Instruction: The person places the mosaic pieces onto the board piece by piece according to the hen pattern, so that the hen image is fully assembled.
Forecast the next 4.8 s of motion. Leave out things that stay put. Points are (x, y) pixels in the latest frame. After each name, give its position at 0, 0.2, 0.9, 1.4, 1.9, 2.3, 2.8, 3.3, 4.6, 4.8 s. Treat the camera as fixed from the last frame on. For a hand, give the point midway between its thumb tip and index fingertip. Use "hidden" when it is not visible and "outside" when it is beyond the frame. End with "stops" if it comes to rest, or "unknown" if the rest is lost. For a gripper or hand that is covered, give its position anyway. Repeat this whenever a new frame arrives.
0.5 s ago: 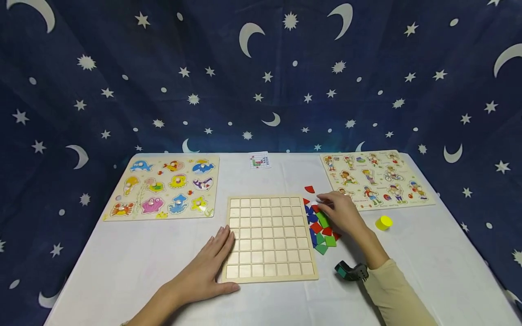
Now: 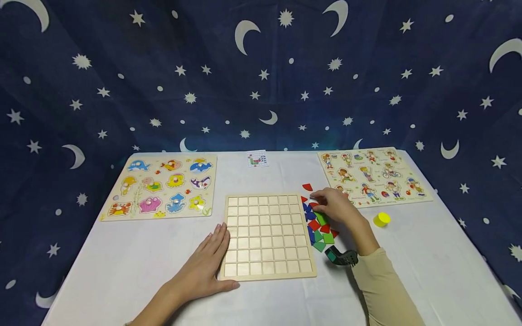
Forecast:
red triangle tile: (304, 199) (304, 199) (304, 199) (303, 198) (304, 198) (304, 196) (296, 191) (254, 201) (233, 221) (233, 220)
left hand: (235, 259) (235, 259) (235, 255) (234, 255) (234, 253) (231, 241) (231, 207) (232, 207) unknown
right hand: (313, 203) (314, 205) (312, 199) (305, 199) (306, 200) (306, 199) (297, 193) (257, 202) (233, 220) (232, 222)

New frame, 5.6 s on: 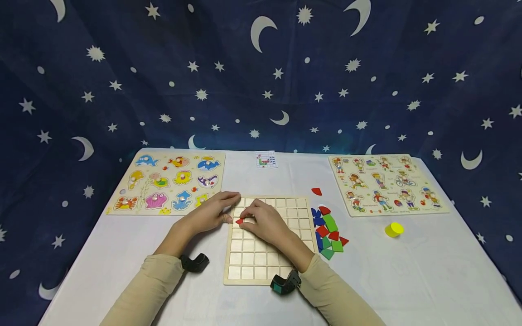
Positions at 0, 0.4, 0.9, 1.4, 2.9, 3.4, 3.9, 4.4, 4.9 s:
red quarter-circle tile: (316, 191) (316, 191) (317, 191) (317, 190) (264, 204) (251, 212) stops
right hand: (241, 223) (242, 221) (305, 186) (318, 191) (267, 200) (253, 209) stops

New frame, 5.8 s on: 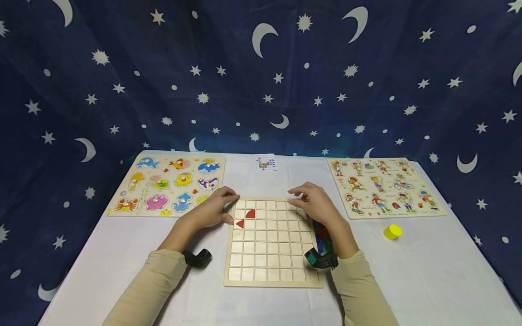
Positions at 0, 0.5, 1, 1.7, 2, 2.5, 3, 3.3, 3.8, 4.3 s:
white eye tile: hidden (322, 210) (323, 209) (325, 206) (327, 204) (323, 201) (319, 198) (317, 201) stops
right hand: (291, 199) (319, 212) (321, 213) (322, 211) (324, 207) (322, 203) (320, 200) (319, 199) (317, 202) (319, 205)

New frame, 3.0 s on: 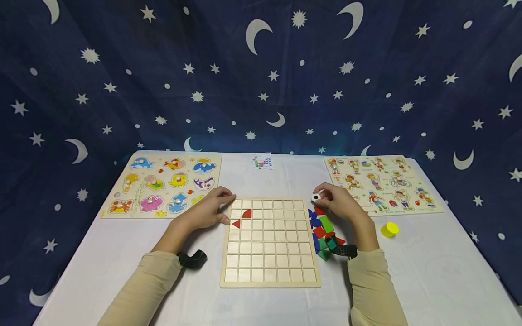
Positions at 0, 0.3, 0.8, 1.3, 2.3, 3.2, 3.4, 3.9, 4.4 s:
white eye tile: (316, 197) (314, 200) (313, 201) (313, 201) (305, 196) (252, 221) (248, 223) stops
right hand: (317, 199) (316, 198) (314, 201) (316, 204) (305, 199) (253, 223) (249, 227) stops

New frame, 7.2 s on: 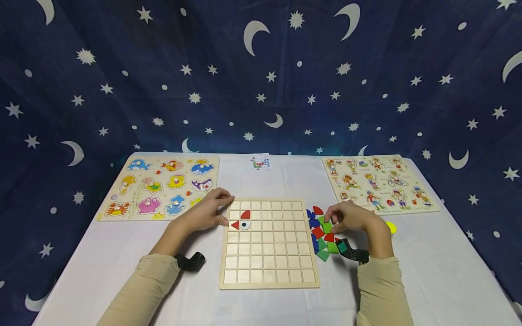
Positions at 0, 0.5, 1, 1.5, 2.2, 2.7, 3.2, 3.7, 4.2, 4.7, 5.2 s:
light green square tile: (327, 227) (328, 225) (315, 212) (312, 212) (312, 212) (305, 207) (273, 220) (250, 234) stops
right hand: (332, 230) (331, 226) (319, 213) (315, 212) (316, 214) (308, 211) (275, 224) (251, 238) stops

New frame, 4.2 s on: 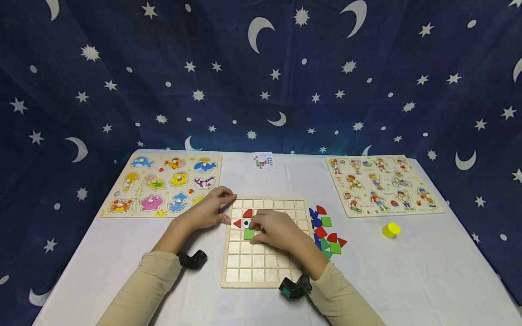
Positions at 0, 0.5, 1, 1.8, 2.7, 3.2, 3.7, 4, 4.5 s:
right hand: (251, 238) (251, 239) (251, 239) (250, 238) (319, 205) (329, 224) (330, 223) (330, 223) (330, 218)

